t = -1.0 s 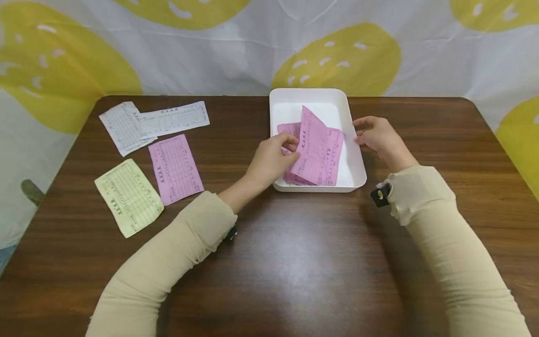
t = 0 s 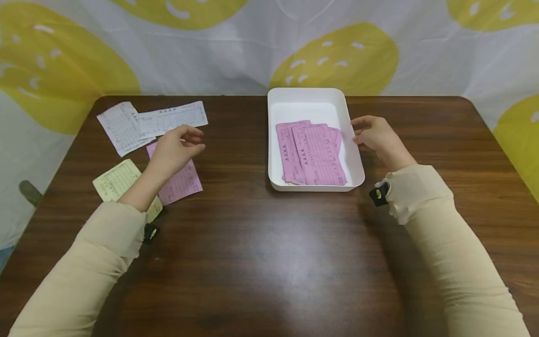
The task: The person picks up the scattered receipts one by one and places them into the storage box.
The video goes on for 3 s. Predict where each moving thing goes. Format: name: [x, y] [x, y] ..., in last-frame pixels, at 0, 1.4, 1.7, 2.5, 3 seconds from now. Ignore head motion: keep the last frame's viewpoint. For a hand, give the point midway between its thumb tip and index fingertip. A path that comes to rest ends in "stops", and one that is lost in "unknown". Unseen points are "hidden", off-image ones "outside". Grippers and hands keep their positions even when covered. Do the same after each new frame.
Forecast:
pink receipt: [177, 178] [175, 170] [176, 170] [197, 151] [200, 127]
left hand: [210, 142] [165, 147] [168, 149] [176, 142] [182, 127]

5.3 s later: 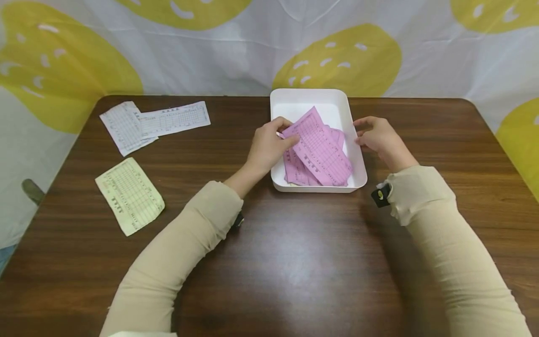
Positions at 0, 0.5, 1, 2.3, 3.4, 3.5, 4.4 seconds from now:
yellow receipt: [129, 196] [129, 196] [129, 196] [129, 196] [131, 196] [132, 196] [159, 173]
left hand: [298, 135] [296, 135] [283, 133] [150, 152] [129, 166] [130, 166] [136, 165]

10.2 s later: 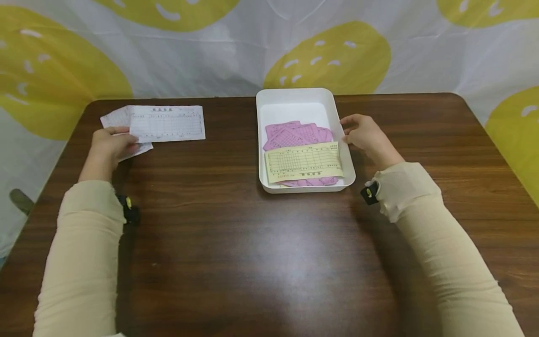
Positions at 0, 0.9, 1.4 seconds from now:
white receipt: [167, 124] [172, 102] [223, 94]
left hand: [150, 138] [174, 107] [223, 104]

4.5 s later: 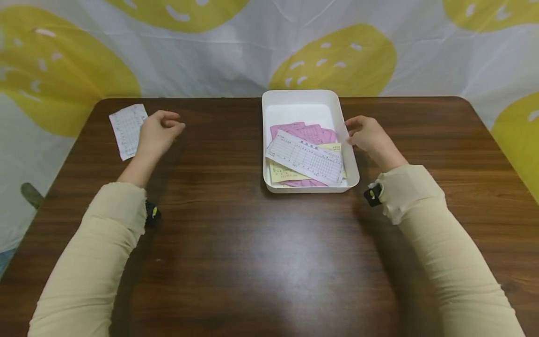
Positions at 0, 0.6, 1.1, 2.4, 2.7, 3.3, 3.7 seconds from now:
white receipt: [129, 130] [129, 130] [134, 131] [146, 131] [154, 121] [190, 99] [227, 101]
left hand: [190, 124] [142, 136] [135, 147] [136, 148] [147, 137] [179, 124] [211, 126]

